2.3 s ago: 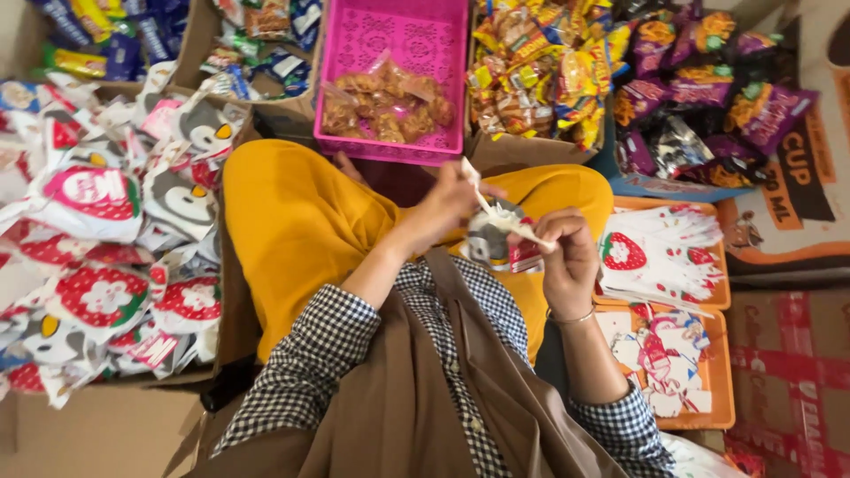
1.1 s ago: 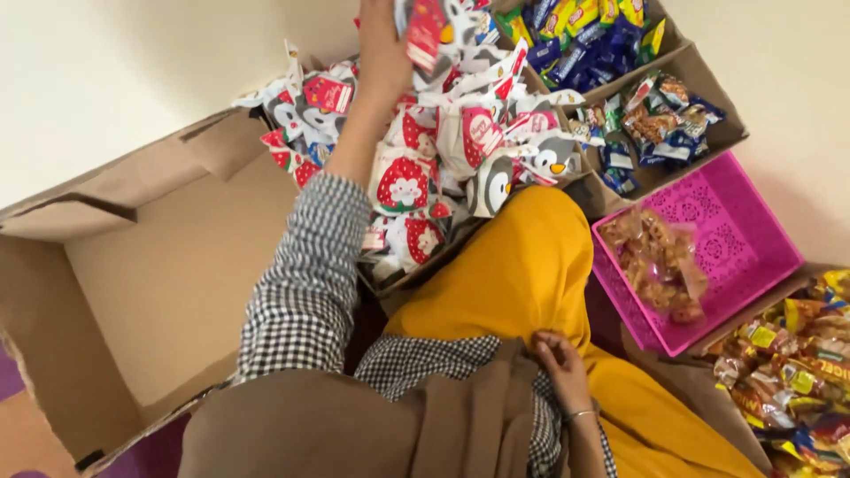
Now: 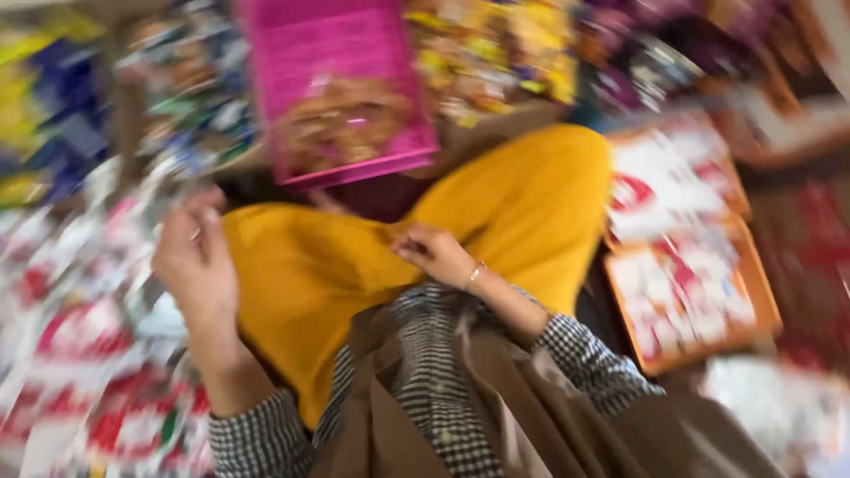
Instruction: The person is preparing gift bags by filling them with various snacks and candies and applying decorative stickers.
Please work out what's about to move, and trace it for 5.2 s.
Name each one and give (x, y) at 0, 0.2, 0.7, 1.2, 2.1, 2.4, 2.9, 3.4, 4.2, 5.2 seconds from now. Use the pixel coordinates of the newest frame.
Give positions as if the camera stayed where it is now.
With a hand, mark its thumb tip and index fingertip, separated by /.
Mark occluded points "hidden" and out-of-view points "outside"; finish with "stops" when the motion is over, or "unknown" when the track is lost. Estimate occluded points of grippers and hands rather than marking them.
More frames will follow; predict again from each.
strawberry gift bag: (644, 190) (644, 190) (630, 182) (641, 194) (359, 202) (316, 211) (302, 195) (278, 193) (283, 199) (276, 206)
clear packet of brown snacks: (329, 105) (329, 105) (329, 105) (329, 105) (329, 105) (329, 105) (327, 106) (312, 100) (273, 102) (250, 167)
left hand: (213, 224)/(214, 210) (395, 230)/(391, 233) (419, 229)/(409, 241) (438, 213)/(431, 225) (326, 206)/(317, 211) (307, 218)/(278, 199) (271, 207)/(266, 206) (237, 192)/(236, 200) (234, 192)/(237, 200) (235, 198)/(222, 188)
right hand: (407, 255)/(400, 249) (579, 172)/(580, 177) (640, 191)/(656, 185) (661, 201)/(669, 205) (361, 202)/(360, 185) (320, 215)/(306, 202) (344, 126)/(344, 109) (337, 87)/(329, 88) (294, 122)/(300, 104) (276, 176)/(266, 153)

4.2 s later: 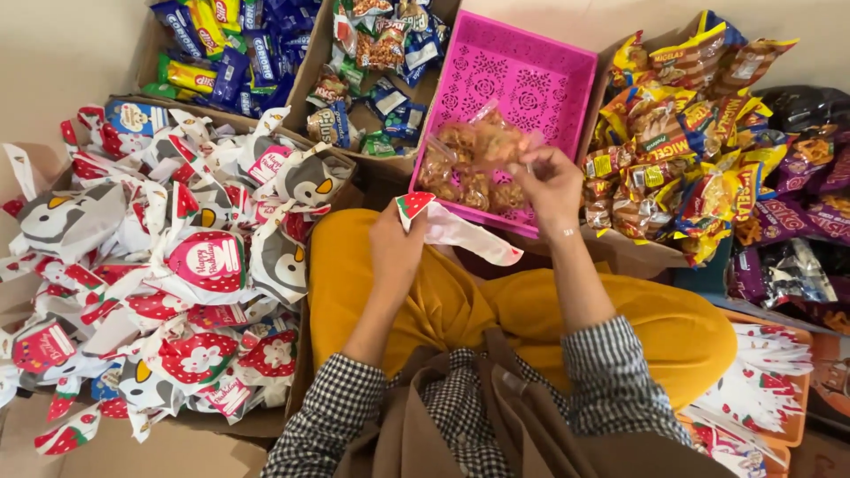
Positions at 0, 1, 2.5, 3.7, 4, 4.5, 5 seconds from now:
strawberry gift bag: (449, 228) (435, 236) (339, 217) (369, 296) (267, 265) (197, 204) (215, 173)
clear packet of brown snacks: (502, 143) (460, 200) hidden hidden hidden hidden hidden
small green snack packet: hidden hidden (360, 129) (306, 203) (277, 243) (215, 189) (226, 177)
left hand: (426, 208)/(418, 212) (421, 212)/(415, 196) (299, 206)/(295, 191) (364, 252)/(369, 244) (231, 219)/(234, 202) (148, 184)/(154, 169) (164, 170)/(178, 165)
right hand: (505, 169)/(521, 158) (471, 218)/(481, 196) (373, 146)/(352, 112) (401, 236)/(403, 245) (301, 252)/(265, 210) (253, 76)/(245, 62) (251, 59)/(256, 49)

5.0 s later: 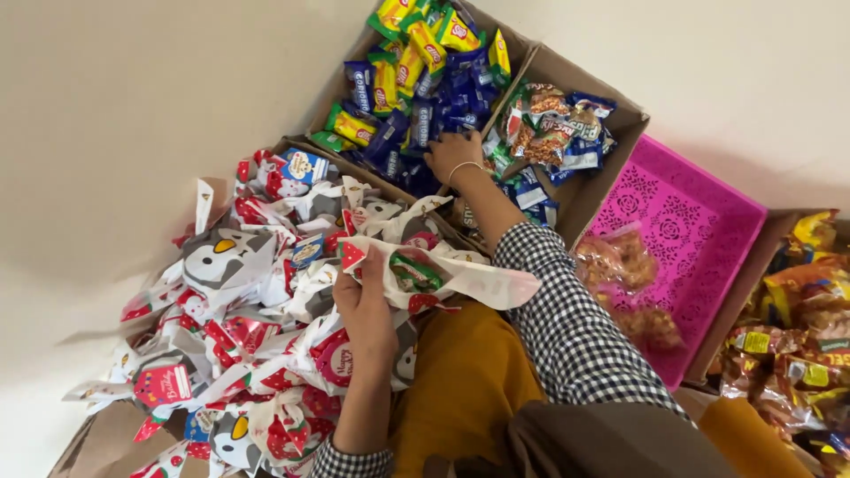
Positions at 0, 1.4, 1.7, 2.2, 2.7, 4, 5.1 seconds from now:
strawberry gift bag: (422, 276) outside outside outside outside outside outside
blue cookie packet: (452, 130) outside outside outside outside hidden hidden
left hand: (367, 255)/(375, 251) outside outside outside outside outside outside
right hand: (427, 155)/(431, 146) outside outside outside outside outside outside

